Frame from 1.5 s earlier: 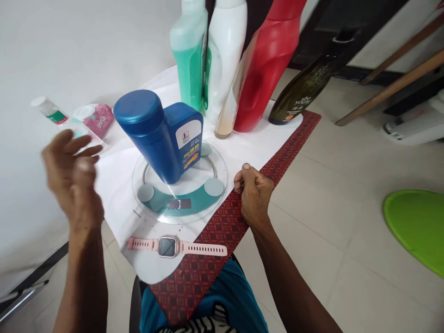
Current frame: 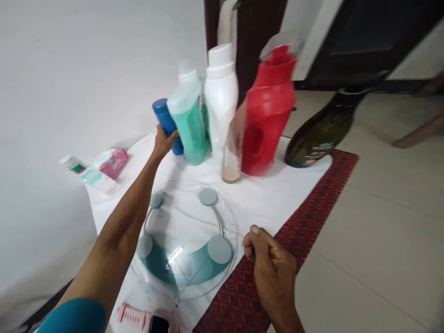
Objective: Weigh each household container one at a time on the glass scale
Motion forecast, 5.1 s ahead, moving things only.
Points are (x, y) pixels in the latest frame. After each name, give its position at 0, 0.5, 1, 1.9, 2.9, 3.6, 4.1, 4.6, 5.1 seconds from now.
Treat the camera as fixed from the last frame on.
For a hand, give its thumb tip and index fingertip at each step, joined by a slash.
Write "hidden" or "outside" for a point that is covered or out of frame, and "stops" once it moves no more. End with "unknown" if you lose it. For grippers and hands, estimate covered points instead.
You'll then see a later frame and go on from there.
small clear bottle with white cap: (92, 177) (92, 177) (85, 183) (167, 204) (130, 169) (174, 141) stops
pink pack of wet wipes: (112, 163) (112, 163) (112, 163) (112, 163) (112, 163) (112, 163) (113, 163) (118, 166) (183, 218)
left hand: (181, 133)/(169, 127) (92, 172)/(51, 166) (105, 180)/(99, 183) (155, 221)/(152, 194) (162, 187)/(147, 174) (184, 157)/(169, 146) (120, 168)/(93, 159) (123, 173)/(108, 168) (174, 237)/(161, 209)
right hand: (252, 225)/(245, 250) (240, 224)/(241, 249) (238, 223)/(239, 250) (246, 224)/(239, 248) (246, 223)/(239, 248) (245, 223)/(244, 248) (234, 220)/(239, 246) (232, 222)/(237, 248) (237, 223)/(241, 249)

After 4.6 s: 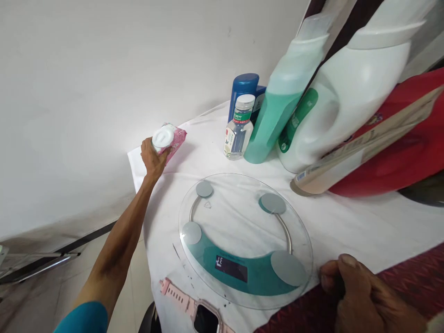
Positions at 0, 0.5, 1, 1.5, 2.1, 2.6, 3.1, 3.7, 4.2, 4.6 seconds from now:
small clear bottle with white cap: (239, 131) (239, 131) (239, 131) (239, 131) (239, 131) (239, 131) (239, 131) (238, 128) (244, 200) (254, 211)
pink pack of wet wipes: (167, 141) (257, 222) (239, 218) (239, 218) (238, 209) (206, 118) (219, 126) stops
left hand: (170, 149)/(158, 140) (248, 240)/(235, 204) (206, 226)/(190, 185) (153, 249)/(146, 226) (238, 223)/(215, 194) (208, 117)/(193, 115) unknown
right hand: (331, 247)/(325, 278) (341, 252)/(327, 281) (353, 256)/(325, 277) (346, 258)/(318, 271) (365, 264)/(326, 278) (365, 260)/(331, 282) (372, 261)/(334, 283) (363, 258)/(329, 279) (359, 258)/(329, 280) (366, 261)/(332, 282)

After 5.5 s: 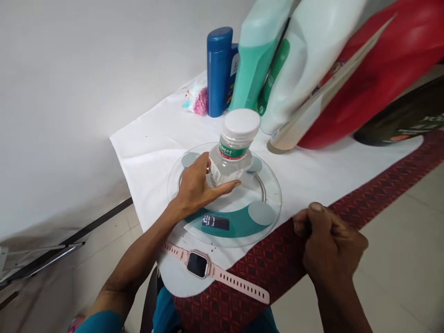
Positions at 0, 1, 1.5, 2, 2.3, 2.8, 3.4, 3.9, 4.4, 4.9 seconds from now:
small clear bottle with white cap: (231, 157) (118, 105) (118, 101) stops
pink pack of wet wipes: (197, 100) (197, 100) (197, 100) (194, 91) (169, 108) (230, 174) (225, 175) (233, 175) (166, 143) (138, 115)
left hand: (239, 183)/(222, 163) (134, 111)/(121, 117) (207, 112)/(198, 73) (208, 88)/(190, 82) (175, 123)/(153, 106) (217, 196)/(221, 162) (142, 170)/(148, 161) (241, 208)/(221, 150) (167, 148)/(148, 128) (145, 116)/(126, 107)
right hand: (308, 203)/(298, 228) (306, 194)/(297, 224) (315, 199)/(300, 228) (333, 203)/(306, 229) (326, 200)/(303, 227) (315, 198)/(298, 225) (312, 199)/(296, 223) (313, 200)/(296, 225) (310, 198)/(295, 223) (307, 196)/(295, 223)

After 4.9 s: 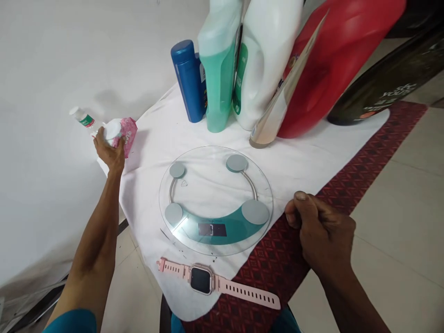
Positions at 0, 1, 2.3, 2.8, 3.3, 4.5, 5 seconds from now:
translucent jug of green liquid: (219, 67) (225, 51) (175, 138) (176, 142) (199, 135) (114, 111) (116, 98)
left hand: (128, 135)/(107, 130) (230, 60)/(218, 88) (168, 168)/(156, 198) (87, 192)/(123, 195) (151, 196)/(168, 202) (87, 100)/(101, 130) (188, 76)/(160, 72)
right hand: (293, 190)/(289, 218) (313, 189)/(295, 218) (305, 192)/(287, 216) (347, 121)/(303, 160) unknown

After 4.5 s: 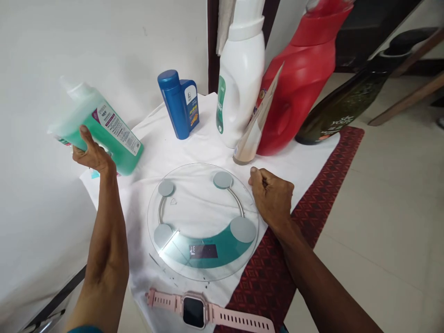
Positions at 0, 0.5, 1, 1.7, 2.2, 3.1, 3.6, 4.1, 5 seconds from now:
blue plastic bottle: (180, 105) (180, 105) (177, 127) (170, 172) (169, 177) (184, 183) (98, 167) (114, 154) (110, 152)
translucent jug of green liquid: (101, 130) (102, 116) stops
beige conditioner tube: (257, 118) (257, 118) (257, 118) (257, 118) (257, 118) (257, 118) (257, 118) (257, 118) (260, 108)
left hand: (72, 122)/(86, 149) (174, 102)/(148, 97) unknown
right hand: (252, 167)/(251, 185) (251, 169)/(248, 186) (247, 171)/(241, 183) (248, 173)/(244, 181) (250, 171)/(246, 182) (251, 172)/(247, 185) (249, 173)/(247, 186) (249, 173)/(245, 185) (249, 173)/(242, 180)

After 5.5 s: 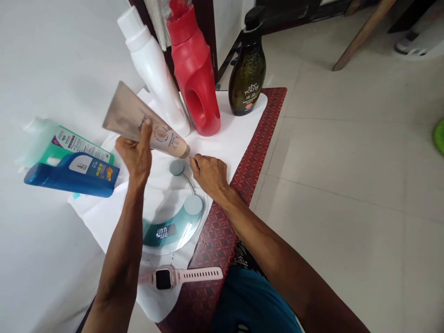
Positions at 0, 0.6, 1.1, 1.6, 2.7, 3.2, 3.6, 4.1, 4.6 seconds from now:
beige conditioner tube: (144, 125) (112, 183) (115, 177) (122, 172) (95, 140) (102, 147) stops
red detergent jug: (196, 76) (196, 76) (196, 76) (196, 76) (196, 76) (196, 76) (190, 88) (207, 120) (137, 170)
left hand: (149, 117)/(149, 134) (128, 183)/(128, 195) (95, 200)/(109, 206) (142, 196)/(134, 195) (110, 142)/(88, 139) (117, 171)/(120, 177) (122, 177)/(127, 182) (129, 177)/(132, 182) (130, 179)/(133, 183)
right hand: (192, 159)/(192, 164) (194, 159)/(198, 165) (194, 158)/(198, 165) (193, 159)/(198, 166) (194, 159)/(198, 167) (197, 142)/(202, 142) (182, 106)/(194, 111) (192, 135)/(215, 151) (119, 201)/(160, 207)

